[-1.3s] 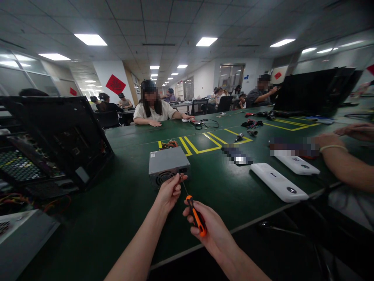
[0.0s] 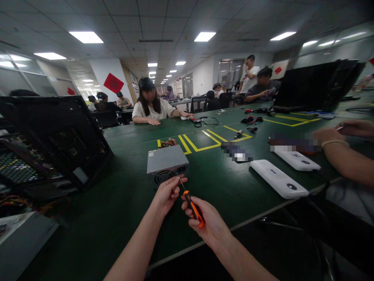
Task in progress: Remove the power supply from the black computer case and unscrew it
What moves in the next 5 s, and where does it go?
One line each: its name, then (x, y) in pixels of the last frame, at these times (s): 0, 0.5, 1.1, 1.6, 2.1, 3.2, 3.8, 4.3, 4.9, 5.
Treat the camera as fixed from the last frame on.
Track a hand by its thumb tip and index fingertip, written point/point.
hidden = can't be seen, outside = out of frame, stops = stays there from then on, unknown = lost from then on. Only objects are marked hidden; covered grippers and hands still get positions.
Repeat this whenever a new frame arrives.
orange and black screwdriver: (192, 205) (193, 205) (193, 206) (193, 205) (193, 205) (188, 204) (192, 202) (191, 197) (185, 203) (187, 203)
left hand: (181, 178)/(184, 176) (182, 178)/(184, 176) (181, 178)/(184, 177) (177, 175)/(181, 173) (176, 173)/(181, 172) (179, 174)/(182, 175) (183, 174)/(184, 178) (171, 175)/(172, 166) stops
right hand: (190, 196)/(185, 197) (191, 196)/(186, 196) (191, 197)/(185, 197) (191, 196)/(185, 197) (191, 197)/(185, 196) (188, 195)/(184, 195) (187, 211)/(186, 190) (195, 216)/(187, 209) (191, 230)/(181, 213) (190, 228)/(184, 213)

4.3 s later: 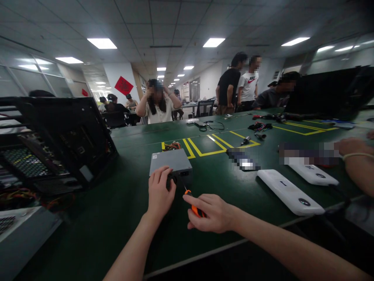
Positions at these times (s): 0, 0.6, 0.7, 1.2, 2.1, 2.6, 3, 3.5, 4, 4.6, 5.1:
orange and black screwdriver: (193, 205) (187, 211) (188, 211) (183, 213) (181, 214) (181, 211) (183, 210) (179, 213) stops
right hand: (196, 226)/(188, 218) (191, 241)/(182, 221) (190, 239)/(185, 222) (182, 241)/(180, 221) (181, 243)/(179, 223) (182, 242)/(180, 220) (182, 241)/(181, 218) (180, 244)/(177, 222) (182, 245)/(177, 219) (182, 241)/(176, 221) (181, 242)/(178, 220)

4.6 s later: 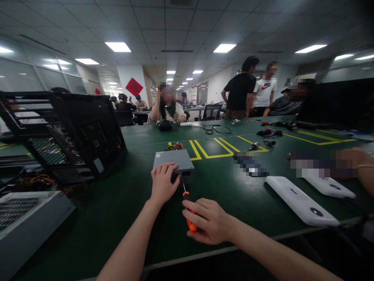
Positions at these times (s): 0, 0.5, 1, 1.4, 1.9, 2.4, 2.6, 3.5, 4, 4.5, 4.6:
orange and black screwdriver: (189, 208) (189, 209) (191, 208) (190, 208) (190, 208) (191, 207) (187, 208) (190, 202) (189, 203) (190, 200) (195, 197)
right hand: (190, 235)/(184, 216) (189, 236)/(186, 215) (191, 237)/(187, 212) (189, 235)/(187, 215) (188, 236)/(188, 215) (189, 237)/(187, 214) (189, 235)/(182, 216) (189, 210)/(187, 199) (193, 214)/(183, 206) (191, 209)/(183, 202) (190, 207)/(187, 201)

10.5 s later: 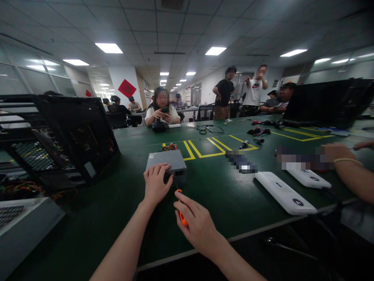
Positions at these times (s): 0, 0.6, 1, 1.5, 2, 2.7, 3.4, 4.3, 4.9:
right hand: (181, 213)/(174, 205) (177, 214)/(177, 204) (177, 215)/(172, 204) (182, 208)/(178, 200) (181, 209)/(180, 202) (179, 209)/(180, 205) (180, 211)/(172, 200) (181, 210)/(177, 201) (181, 208)/(185, 206)

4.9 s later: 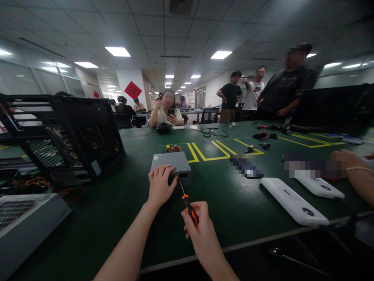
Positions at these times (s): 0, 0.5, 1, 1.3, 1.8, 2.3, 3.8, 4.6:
orange and black screwdriver: (189, 208) (187, 211) (186, 212) (184, 212) stops
right hand: (185, 211)/(189, 209) (183, 199)/(186, 204) (185, 199)/(182, 202) (185, 200)/(178, 202) stops

